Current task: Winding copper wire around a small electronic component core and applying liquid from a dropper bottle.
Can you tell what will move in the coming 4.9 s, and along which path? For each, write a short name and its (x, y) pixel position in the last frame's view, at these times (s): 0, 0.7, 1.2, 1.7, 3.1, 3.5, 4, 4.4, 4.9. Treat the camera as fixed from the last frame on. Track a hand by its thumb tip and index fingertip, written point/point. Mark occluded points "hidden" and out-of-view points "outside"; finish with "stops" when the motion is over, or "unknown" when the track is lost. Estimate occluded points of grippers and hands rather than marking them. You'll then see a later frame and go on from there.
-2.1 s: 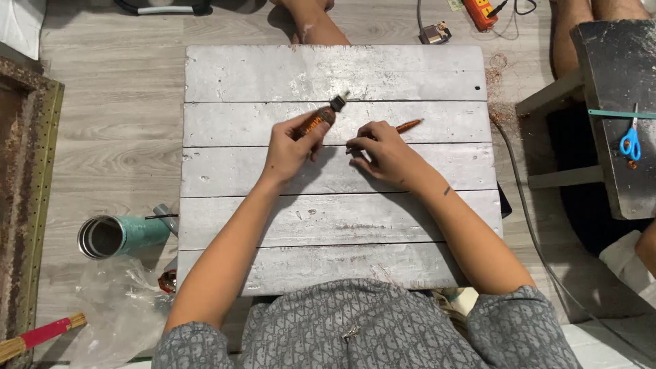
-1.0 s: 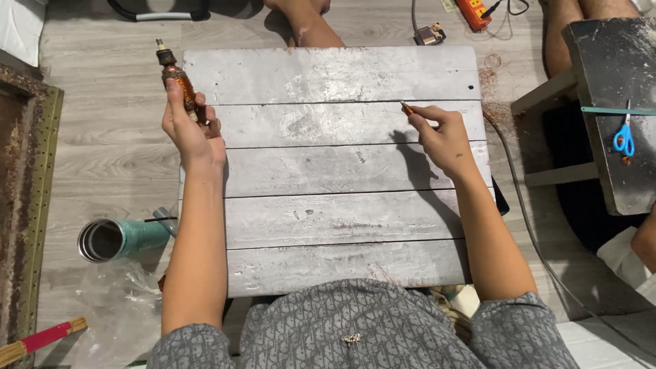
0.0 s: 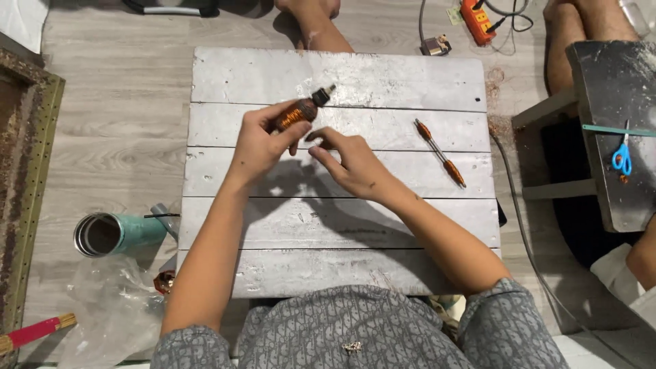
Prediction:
copper-wound motor armature: (299, 114) (341, 169) (335, 154) (331, 128) (345, 156) (346, 161) (337, 135) (329, 118) (334, 163)
left hand: (310, 128)/(309, 105) (341, 183)/(336, 157) (346, 151)/(346, 144) (337, 132)/(339, 126) (349, 167)/(347, 146) (352, 172)/(345, 153) (345, 147)/(343, 132) (339, 123)/(337, 114) (336, 175)/(338, 151)
right hand: (314, 146)/(307, 139) (351, 142)/(350, 147) (349, 150)/(349, 143) outside/(620, 196) (364, 143)/(354, 142) (357, 144)/(355, 144) (352, 143)/(353, 139) (353, 139)/(352, 137) (357, 130)/(360, 129)

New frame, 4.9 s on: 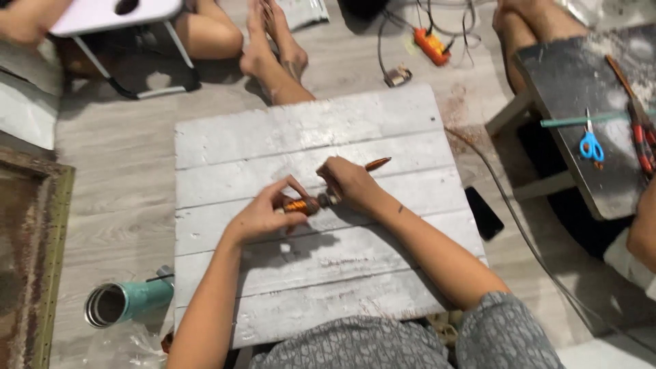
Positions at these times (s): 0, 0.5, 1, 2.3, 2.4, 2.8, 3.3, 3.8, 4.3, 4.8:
copper-wound motor armature: (302, 205) (286, 200) (235, 182) (63, 156) (75, 150) (189, 160) (289, 175) (319, 221) (286, 177) (299, 207)
pen-like rod with copper-wrapped ends: (361, 171) (361, 171) (361, 171) (394, 151) (397, 153) (398, 162) (400, 181) stops
left hand: (305, 216)/(305, 194) (290, 213)/(293, 192) (214, 179)/(236, 160) (45, 163)/(64, 142) (53, 156)/(69, 134) (186, 153)/(177, 144) (296, 185)/(289, 169) (317, 228)/(318, 210) (288, 183)/(278, 175) (294, 209)/(294, 197)
right hand: (322, 172)/(324, 170) (329, 178)/(329, 168) (333, 170)/(332, 169) (389, 146)/(387, 139) (393, 148)/(395, 145) (373, 157)/(375, 140) (321, 197)/(316, 207) (328, 189)/(330, 194) (303, 193)/(304, 195) (318, 198)/(319, 204)

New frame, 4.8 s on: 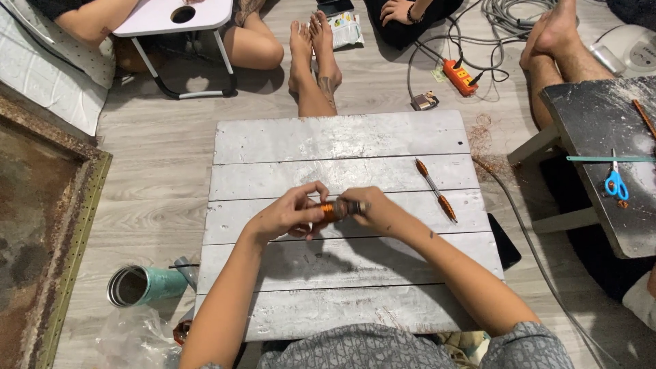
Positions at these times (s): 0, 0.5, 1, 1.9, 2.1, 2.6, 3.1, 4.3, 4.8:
copper-wound motor armature: (329, 211) (324, 195) (323, 202) (319, 189) (320, 185) (333, 228) (333, 208) (331, 182) (332, 205)
left hand: (325, 212)/(324, 202) (324, 197)/(319, 189) (318, 203)/(320, 196) (317, 192)/(312, 183) (317, 188)/(312, 178) (332, 232)/(330, 222) (335, 217)/(330, 201) (336, 191)/(332, 176) (334, 212)/(344, 202)
right hand: (345, 205)/(345, 212) (336, 206)/(336, 216) (347, 200)/(342, 205) (341, 205)/(335, 209) (339, 208)/(332, 213) (349, 209)/(348, 211) (342, 209)/(342, 204) (341, 202)/(341, 202) (346, 198)/(349, 197)

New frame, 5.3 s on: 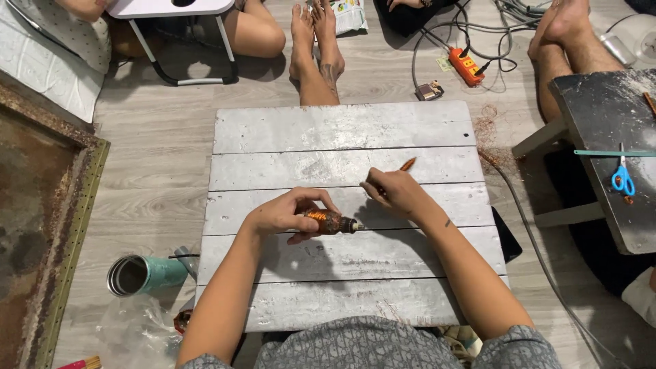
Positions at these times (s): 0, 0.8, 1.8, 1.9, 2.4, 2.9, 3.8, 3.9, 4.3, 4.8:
copper-wound motor armature: (323, 220) (252, 152) (160, 136) (163, 135) (263, 148) (305, 184) (307, 178) (315, 189) stops
pen-like rod with copper-wrapped ends: (394, 181) (403, 180) (424, 158) (424, 162) (428, 172) stops
left hand: (318, 223)/(333, 214) (235, 144)/(262, 138) (139, 139)/(164, 141) (142, 137)/(167, 138) (260, 145)/(263, 142) (300, 183)/(313, 177) (300, 175)/(300, 171) (306, 185)/(309, 180) (319, 193)/(313, 188) (310, 190)/(305, 181)
right hand: (363, 186)/(371, 186) (382, 181)/(381, 180) (412, 151)/(413, 146) (411, 153)/(414, 149) (320, 176)/(312, 154) (328, 195)/(325, 208) (324, 201)/(324, 211) (330, 199)/(325, 202) (327, 186)/(328, 189) (332, 200)/(336, 206)

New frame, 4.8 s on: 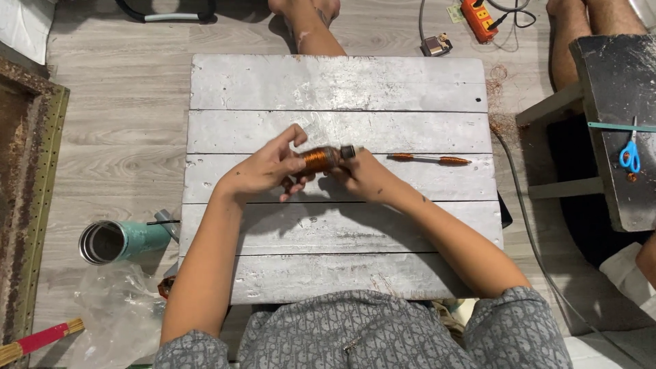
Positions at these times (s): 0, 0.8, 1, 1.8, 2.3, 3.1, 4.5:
copper-wound motor armature: (317, 161) (323, 148) (325, 147) (330, 178) (329, 171) (304, 113) (108, 80)
pen-like rod with copper-wrapped ends: (428, 159) (428, 159) (428, 159) (428, 159) (428, 159) (390, 153) (440, 170)
left hand: (309, 159)/(303, 148) (318, 148)/(305, 135) (319, 150)/(307, 134) (331, 183)/(324, 163) (335, 188)/(325, 166) (303, 129)/(293, 103) (90, 82)/(118, 95)
right hand: (332, 169)/(336, 176) (333, 168)/(334, 176) (336, 168)/(340, 180) (338, 174)/(336, 169) (338, 169)/(338, 163) (370, 154)/(367, 143) (426, 167)/(415, 166)

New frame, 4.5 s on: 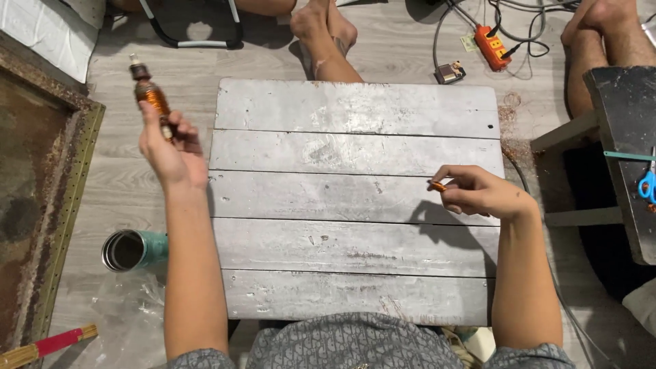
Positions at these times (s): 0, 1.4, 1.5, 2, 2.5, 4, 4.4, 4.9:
copper-wound motor armature: (153, 100) (315, 139) (316, 140) (359, 202) (341, 185) (355, 170) (352, 184) (365, 206)
left hand: (138, 102)/(159, 114) (320, 150)/(324, 134) (321, 152)/(326, 137) (355, 201)/(352, 180) (348, 187)/(356, 181) (357, 175)/(360, 178) (355, 191)/(360, 181) (371, 219)/(367, 202)
right hand: (444, 192)/(433, 190) (324, 176)/(320, 176) (335, 177)/(328, 185) (364, 174)/(357, 176) (361, 192)/(352, 180) (365, 194)/(365, 191) (372, 189)/(375, 191) (376, 192)/(379, 194)

